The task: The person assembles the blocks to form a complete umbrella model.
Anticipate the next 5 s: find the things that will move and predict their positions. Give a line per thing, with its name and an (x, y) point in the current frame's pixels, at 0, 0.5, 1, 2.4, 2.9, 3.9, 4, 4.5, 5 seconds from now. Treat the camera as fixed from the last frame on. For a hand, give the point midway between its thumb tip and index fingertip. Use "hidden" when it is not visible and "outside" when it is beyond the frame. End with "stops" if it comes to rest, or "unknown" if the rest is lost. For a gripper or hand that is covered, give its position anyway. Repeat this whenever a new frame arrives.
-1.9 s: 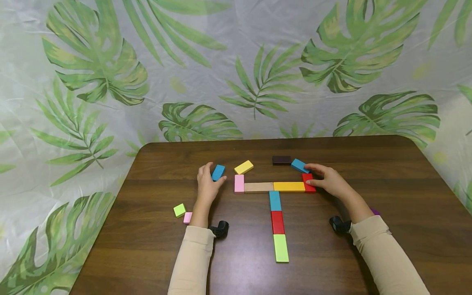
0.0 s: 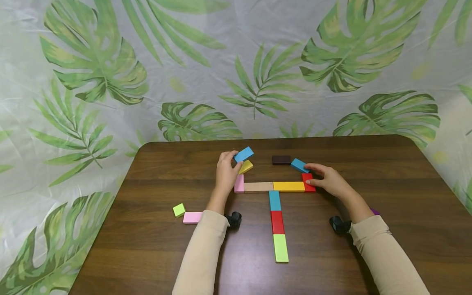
blue rectangular block: (244, 155) (254, 156) (261, 158) stops
left hand: (244, 157) (254, 157) (260, 158) (262, 161) (262, 161) (259, 156) (257, 155) (249, 150) (246, 156)

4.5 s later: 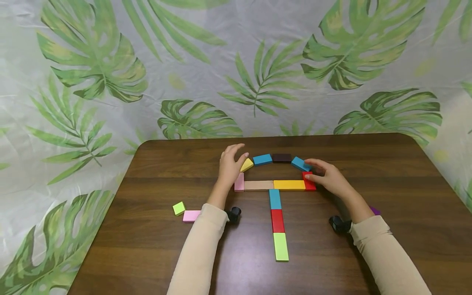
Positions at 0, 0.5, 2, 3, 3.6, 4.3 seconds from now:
left hand: (249, 149) (246, 154) (260, 159) (260, 159) (256, 157) (244, 178)

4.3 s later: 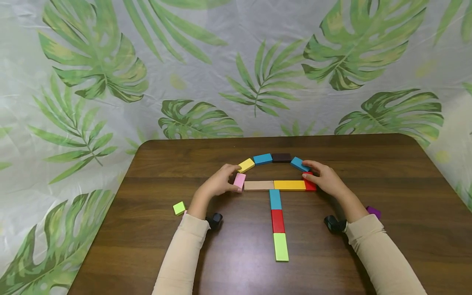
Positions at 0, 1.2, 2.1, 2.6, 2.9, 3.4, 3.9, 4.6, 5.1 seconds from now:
pink rectangular block: (193, 216) (193, 216) (193, 216) (193, 216) (193, 216) (194, 215) (198, 219) (207, 219) (224, 225)
purple rectangular block: (374, 212) (374, 212) (374, 212) (374, 212) (374, 212) (374, 212) (372, 220) (359, 218) (336, 230)
left hand: (244, 178) (243, 181) (207, 187) (202, 204) (201, 208) (199, 210) (203, 217) (213, 215) (229, 223)
right hand: (304, 168) (305, 166) (336, 168) (359, 192) (369, 201) (373, 210) (372, 216) (358, 216) (335, 228)

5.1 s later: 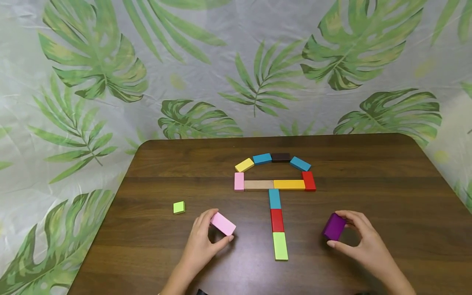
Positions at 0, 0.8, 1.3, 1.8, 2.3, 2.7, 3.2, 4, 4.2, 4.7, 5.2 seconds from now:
pink rectangular block: (223, 224) (246, 247) (252, 256) (252, 257) (252, 257) (254, 259) (256, 262) stops
purple rectangular block: (334, 228) (294, 260) (287, 276) (283, 282) (281, 280) (278, 279) stops
left hand: (229, 223) (251, 246) (258, 256) (257, 252) (255, 250) (257, 251) (259, 254) (258, 250) (252, 241) (215, 214) (189, 204)
right hand: (334, 227) (292, 259) (285, 275) (281, 280) (284, 277) (282, 276) (281, 275) (279, 265) stops

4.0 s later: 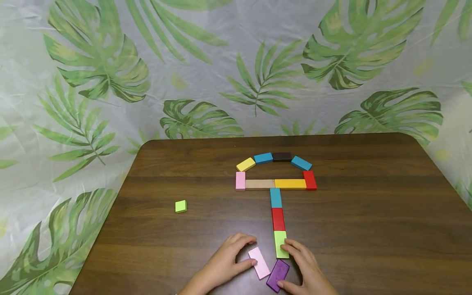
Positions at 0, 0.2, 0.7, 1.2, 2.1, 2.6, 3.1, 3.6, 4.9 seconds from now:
small lime green square block: (181, 206) (181, 206) (181, 206) (181, 206) (183, 203) (191, 201) (220, 207) (238, 216) (252, 234)
left hand: (259, 248) (253, 240) (216, 213) (190, 203) (187, 205) (195, 202) (223, 208) (240, 216) (254, 231)

